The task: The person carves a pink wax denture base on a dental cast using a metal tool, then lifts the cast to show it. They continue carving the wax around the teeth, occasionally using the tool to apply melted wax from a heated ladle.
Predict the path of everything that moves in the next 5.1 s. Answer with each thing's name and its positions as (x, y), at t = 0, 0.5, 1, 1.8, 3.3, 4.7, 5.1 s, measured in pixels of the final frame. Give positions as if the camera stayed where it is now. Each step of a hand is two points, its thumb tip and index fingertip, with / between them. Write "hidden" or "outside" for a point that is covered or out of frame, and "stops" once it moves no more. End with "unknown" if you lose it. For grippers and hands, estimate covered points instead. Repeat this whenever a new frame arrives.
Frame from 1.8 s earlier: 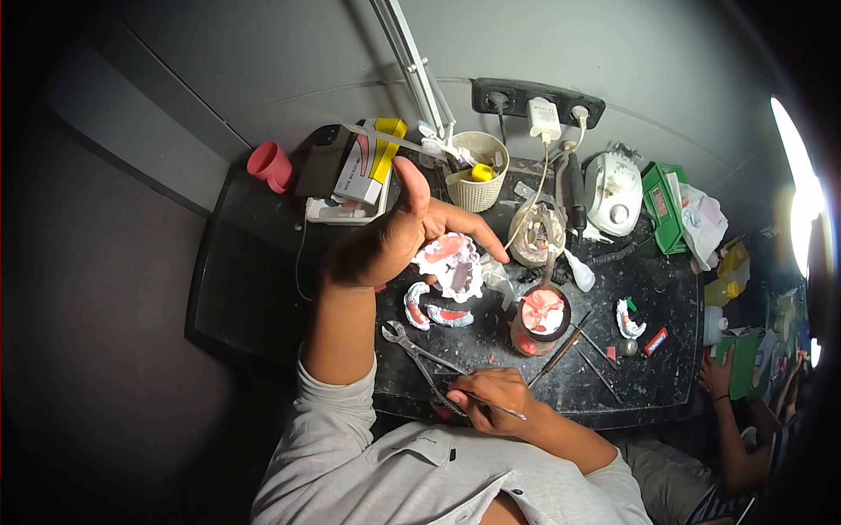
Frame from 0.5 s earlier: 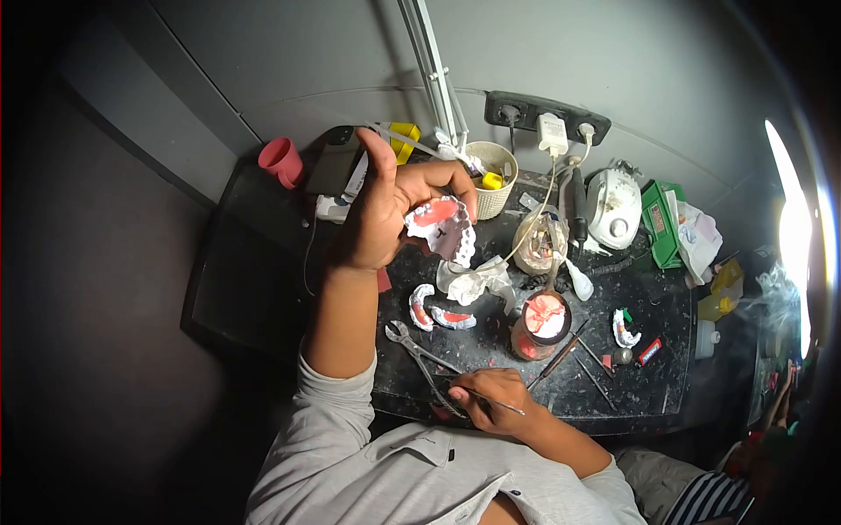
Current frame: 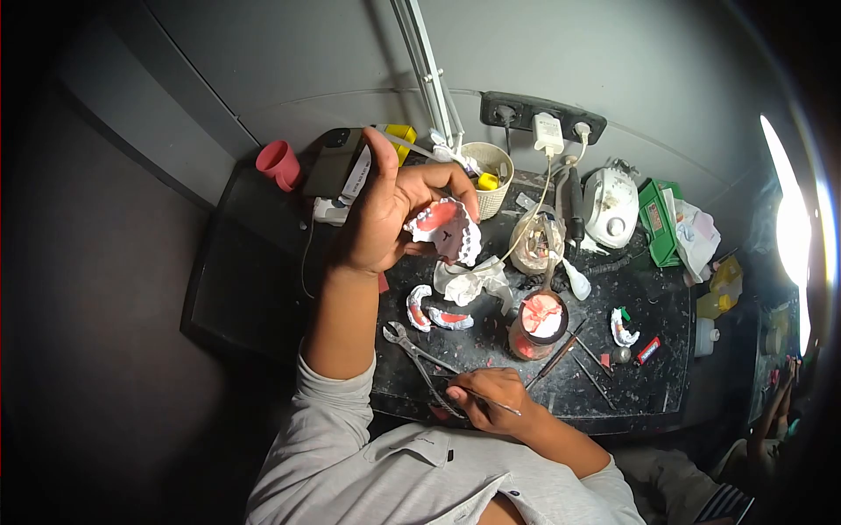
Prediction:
white dental cast with pink wax denture: (444, 230) (448, 296) (492, 398) (497, 400) (491, 401) (469, 404) (473, 402)
flat-handled metal carving tool: (484, 399) (541, 401) (554, 427) (548, 438) (544, 438) (552, 422) (575, 399)
left hand: (358, 127)/(472, 213) (432, 313)/(444, 252) (482, 384)/(495, 365) (497, 403)/(498, 365) (479, 385)/(498, 372) (471, 371)/(496, 380) (479, 354)/(512, 384)
right hand: (450, 388)/(457, 383) (506, 396)/(493, 394) (518, 413)/(524, 393) (507, 427)/(516, 402) (510, 419)/(521, 398) (512, 416)/(514, 404) (546, 393)/(543, 386)

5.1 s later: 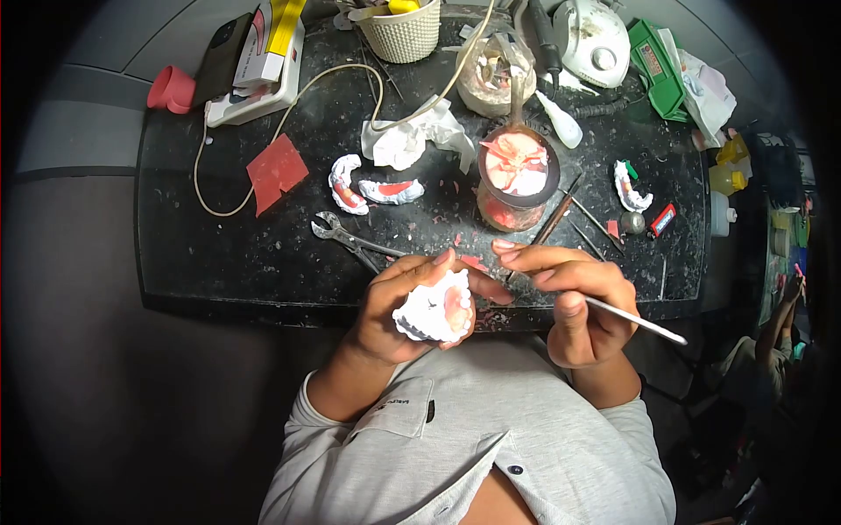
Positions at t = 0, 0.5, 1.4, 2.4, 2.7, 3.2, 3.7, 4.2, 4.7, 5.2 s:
white dental cast with pink wax denture: (435, 308) (445, 308) (443, 309) (437, 296) (435, 284) (445, 303) (445, 302) (437, 300) (431, 299) (429, 285)
flat-handled metal carving tool: (591, 302) (563, 325) (560, 318) (593, 292) (604, 290) (540, 330) (529, 334) (527, 342) (568, 313) (597, 298)
left hand: (431, 235)/(489, 274) (425, 252)/(472, 267) (425, 242)/(470, 272) (407, 230)/(483, 249) (398, 226)/(479, 239) (360, 250)/(483, 274) (355, 302)/(472, 278) (321, 269)/(471, 271) (330, 235)/(477, 280) (367, 205)/(478, 272)
right hand: (541, 292)/(535, 279) (497, 314)/(498, 300) (495, 307)/(492, 297) (536, 307)/(535, 280) (565, 315)/(554, 283) (483, 319)/(481, 299) (473, 320)/(472, 306) (474, 322)/(470, 308) (502, 325)/(512, 296) (543, 310)/(544, 291)

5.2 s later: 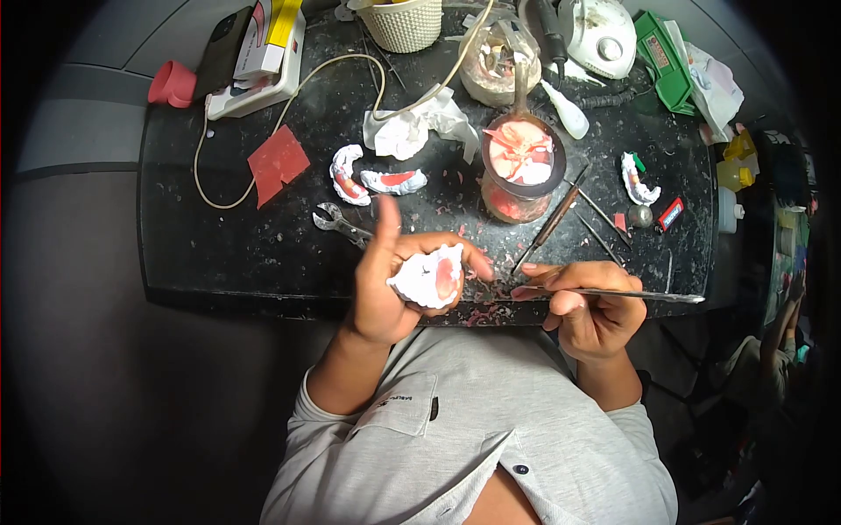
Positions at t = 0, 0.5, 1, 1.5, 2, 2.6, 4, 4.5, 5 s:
white dental cast with pink wax denture: (431, 277) (480, 246) (480, 248) (476, 251) (473, 254) (468, 267) (458, 293) (456, 291) (452, 289)
flat-handled metal carving tool: (605, 293) (546, 333) (539, 339) (539, 340) (540, 338) (564, 297) (567, 283) stops
left hand: (367, 194)/(482, 264) (463, 264)/(475, 205) (470, 274)/(470, 209) (465, 270)/(466, 217) (459, 260)/(464, 221) (432, 245)/(456, 223) (436, 245)/(456, 239) (435, 242)/(454, 236) (428, 243)/(460, 244)
right hand: (549, 304)/(550, 284) (497, 286)/(500, 262) (490, 296)/(491, 269) (498, 300)/(495, 269) (501, 297)/(501, 267) (511, 273)/(516, 248) (514, 276)/(502, 264) stops

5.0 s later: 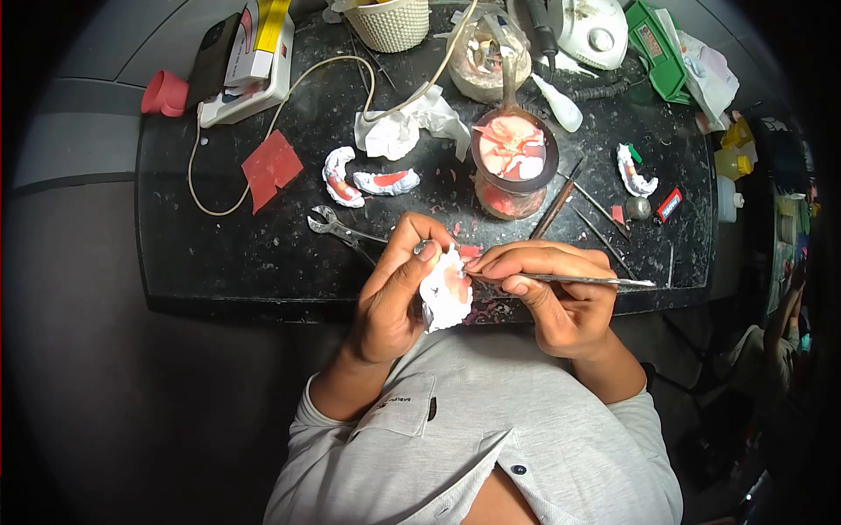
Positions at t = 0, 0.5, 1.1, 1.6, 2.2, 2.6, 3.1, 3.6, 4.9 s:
white dental cast with pink wax denture: (447, 289) (436, 283) (443, 275) (451, 266) (437, 270) (423, 261) (434, 255) (439, 257) (447, 266)
flat-handled metal carving tool: (560, 278) (565, 280) (554, 304) (531, 309) (563, 282) (596, 276) (566, 291) (519, 278) (536, 320)
left hand: (421, 243)/(453, 243) (417, 235)/(446, 245) (398, 218)/(462, 243) (409, 269)/(465, 229) (353, 238)/(461, 242) (338, 208)/(456, 242) (381, 205)/(441, 228) (405, 225)/(455, 223) (411, 233)/(447, 238)
right hand: (504, 273)/(491, 264) (505, 285)/(495, 263) (506, 270)/(502, 243) (482, 281)/(482, 264) (512, 280)/(509, 264) (554, 288)/(545, 278) (504, 289)/(513, 267) (490, 260)/(482, 234) (480, 298)/(480, 274)

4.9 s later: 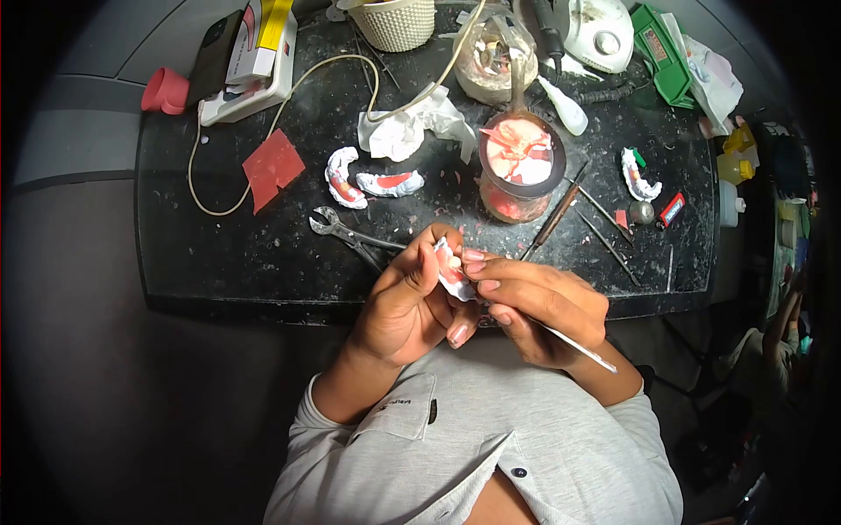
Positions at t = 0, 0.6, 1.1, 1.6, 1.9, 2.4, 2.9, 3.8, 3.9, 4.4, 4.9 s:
white dental cast with pink wax denture: (452, 270) (452, 273) (432, 277) (437, 284) (441, 294) (441, 296) (441, 296) (438, 296) (438, 296) (461, 277) (461, 272)
flat-handled metal carving tool: (541, 325) (540, 327) (541, 320) (575, 314) (549, 324) (544, 318) (550, 311) (548, 308) (548, 308) (597, 287) (556, 335)
left hand: (416, 236)/(452, 241) (415, 234)/(455, 243) (391, 231)/(440, 247) (425, 235)/(472, 257) (441, 240)/(488, 265) (441, 245)/(485, 265) (444, 244)/(486, 266) (443, 247)/(481, 264) (443, 247)/(483, 264) (431, 254)/(458, 258) (459, 297)/(436, 263)
right hand: (485, 303)/(486, 279) (483, 300)/(483, 280) (489, 294)/(487, 276) (510, 311)/(518, 287) (483, 315)/(487, 298) (480, 313)/(481, 295) (487, 308)/(485, 291) (488, 303)/(485, 292) (489, 304)/(487, 292) (545, 292)/(548, 276) (508, 309)/(514, 283)

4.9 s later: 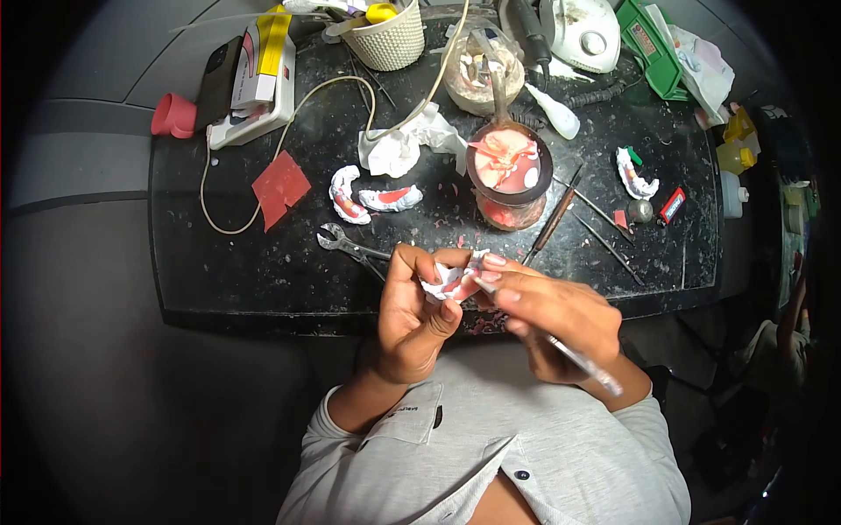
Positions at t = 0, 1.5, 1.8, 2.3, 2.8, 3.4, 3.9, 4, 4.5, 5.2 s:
white dental cast with pink wax denture: (455, 280) (446, 274) (449, 273) (449, 272) (452, 277) (449, 276) (445, 274) (446, 275) (432, 262) (445, 273)
flat-handled metal carving tool: (547, 336) (537, 335) (543, 332) (547, 318) (554, 318) (551, 314) (547, 317) (549, 311) (602, 293) (558, 317)
left hand: (453, 304)/(432, 273) (445, 295)/(427, 267) (447, 299)/(429, 266) (453, 300)/(430, 267) (471, 312)/(431, 277) (467, 314)/(429, 278) (459, 308)/(426, 275) (459, 310)/(424, 275) (407, 274)/(419, 243) (425, 290)/(437, 246)
right hand: (500, 313)/(502, 288) (491, 298)/(482, 282) (491, 298)/(485, 286) (495, 293)/(488, 279) (506, 297)/(495, 280) (503, 297)/(494, 280) (499, 297)/(489, 283) (501, 294)/(490, 280) (574, 313)/(560, 272) (507, 291)/(509, 270)

